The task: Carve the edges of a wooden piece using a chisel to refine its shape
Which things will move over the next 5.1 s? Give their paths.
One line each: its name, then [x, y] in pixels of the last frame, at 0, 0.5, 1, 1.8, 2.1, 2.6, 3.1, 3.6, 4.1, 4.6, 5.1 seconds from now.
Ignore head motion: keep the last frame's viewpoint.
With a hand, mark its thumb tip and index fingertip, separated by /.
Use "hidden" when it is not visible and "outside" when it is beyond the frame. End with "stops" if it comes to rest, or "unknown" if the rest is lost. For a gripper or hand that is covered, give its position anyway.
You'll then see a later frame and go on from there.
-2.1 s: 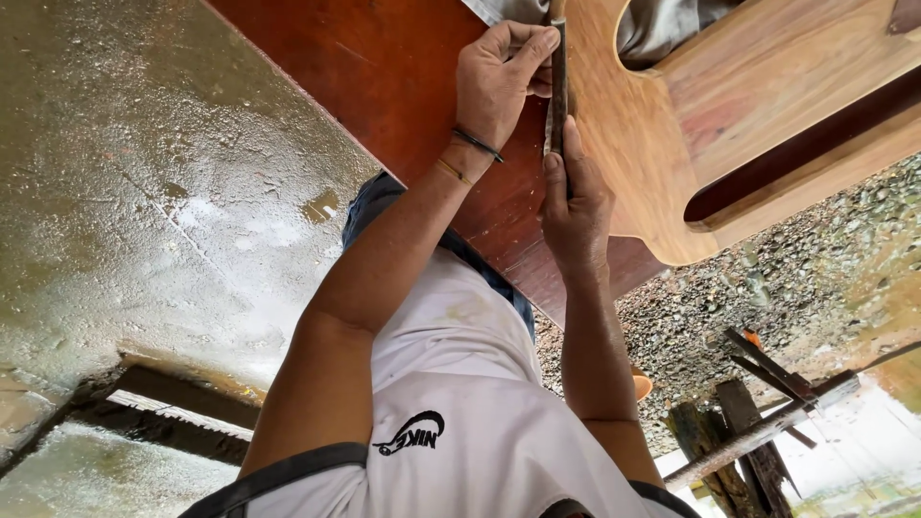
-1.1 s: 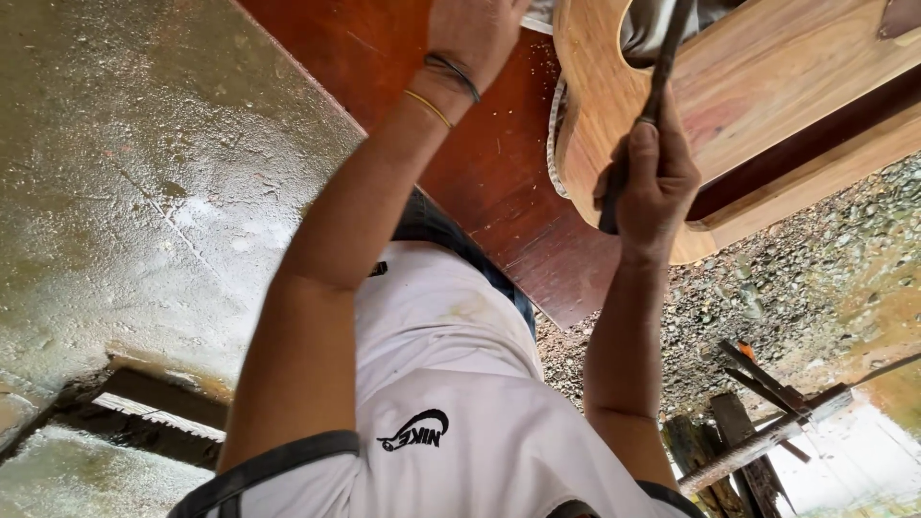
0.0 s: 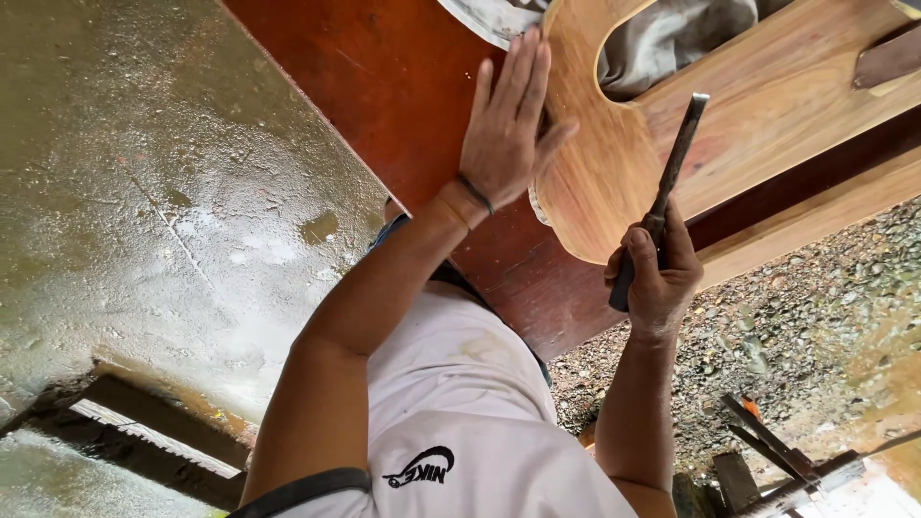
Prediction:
chisel with dark handle: [661, 201] [618, 195] [590, 186] [529, 141] [522, 132] [527, 115] [524, 124] [518, 120] [526, 102] [571, 110] [521, 136]
left hand: [578, 121]/[544, 47] [573, 94]/[554, 18] [559, 92]/[550, 17] [532, 26]/[546, 16] [543, 36]/[534, 40] [551, 12]/[534, 26] [546, 26]/[540, 33] [549, 19]/[517, 29] unknown
right hand: [636, 231]/[664, 194] [598, 225]/[624, 186] [568, 221]/[596, 178] [519, 172]/[542, 135] [514, 164]/[535, 127] [515, 150]/[538, 113] [511, 156]/[533, 120] [509, 152]/[530, 117] [515, 134]/[537, 98] [568, 133]/[588, 92] [512, 165]/[533, 128]

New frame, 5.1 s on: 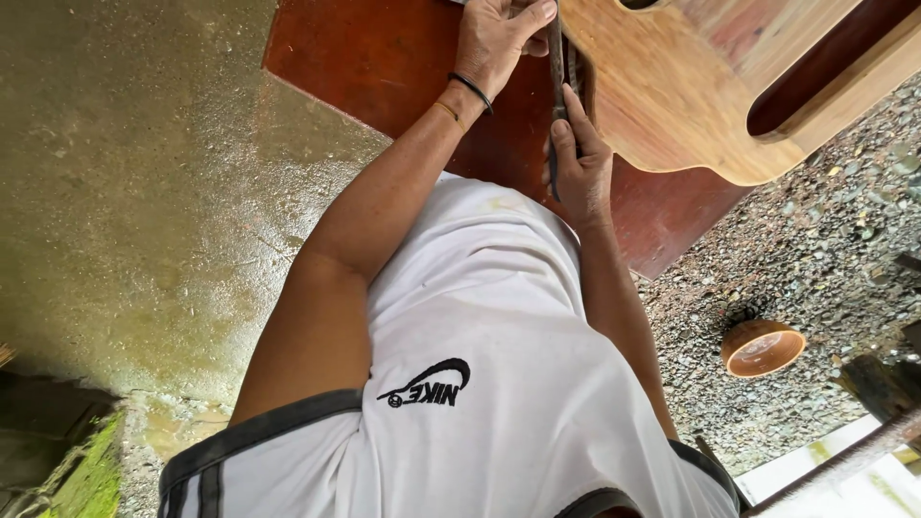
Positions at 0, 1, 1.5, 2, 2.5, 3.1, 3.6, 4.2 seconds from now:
chisel with dark handle: [558, 96] [557, 87] [553, 94] [552, 88] [548, 76] [596, 66] [557, 110] [555, 93]
left hand: [553, 6]/[547, 6] outside [548, 5]/[544, 10] outside/[547, 2] outside/[544, 1] outside [558, 26]/[552, 26] [552, 3]/[552, 11]
right hand: [558, 126]/[567, 86] [556, 116]/[564, 77] [554, 128]/[563, 88] [548, 121]/[563, 85] [542, 110]/[560, 72] [591, 93]/[609, 47] [559, 139]/[567, 102] [556, 123]/[564, 83]

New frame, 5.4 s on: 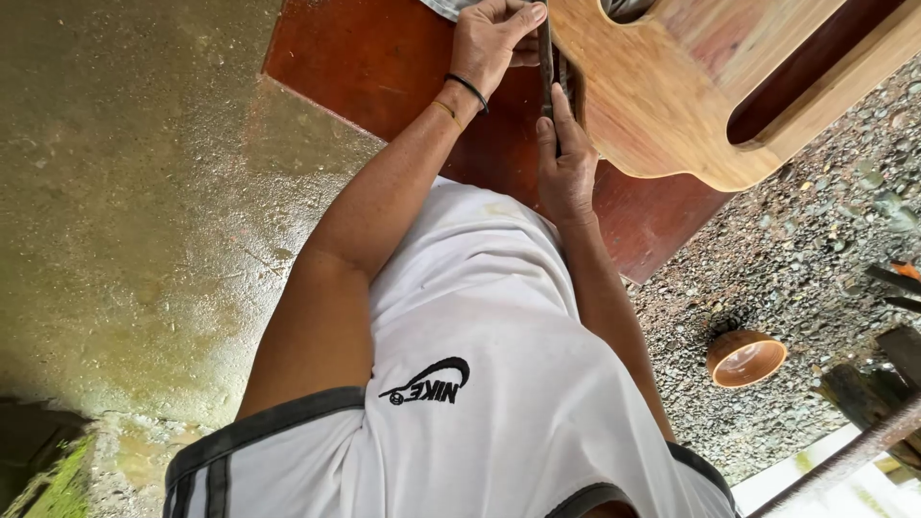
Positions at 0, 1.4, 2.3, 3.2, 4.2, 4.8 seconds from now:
chisel with dark handle: [547, 95] [563, 125] [558, 108] [553, 104] stops
right hand: [545, 124]/[558, 90] [562, 152]/[568, 117] [557, 135]/[569, 105] [551, 131]/[565, 101] stops

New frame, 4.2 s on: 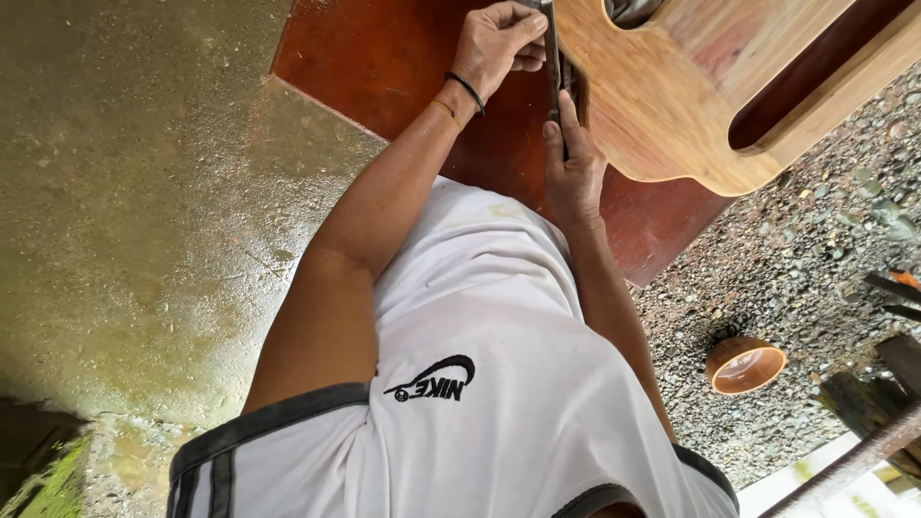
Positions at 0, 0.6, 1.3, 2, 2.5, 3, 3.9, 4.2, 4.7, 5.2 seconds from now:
chisel with dark handle: [554, 101] [555, 103] [553, 104] [551, 100] [644, 97] [624, 140] [606, 142] [604, 123] [606, 116] [604, 107]
left hand: [545, 19]/[545, 29] [546, 24]/[544, 35] [550, 15]/[546, 25] [546, 15]/[538, 23] [536, 13]/[537, 26] [589, 75]/[573, 95] [558, 44]/[552, 48] [557, 66]/[560, 65] stops
right hand: [552, 128]/[565, 95] [553, 131]/[566, 99] [554, 130]/[561, 98] [553, 126]/[558, 93] [645, 118]/[654, 77] [622, 165]/[629, 131] [601, 176]/[615, 140] [607, 154]/[612, 121] [612, 141]/[611, 108] [616, 137]/[612, 105]

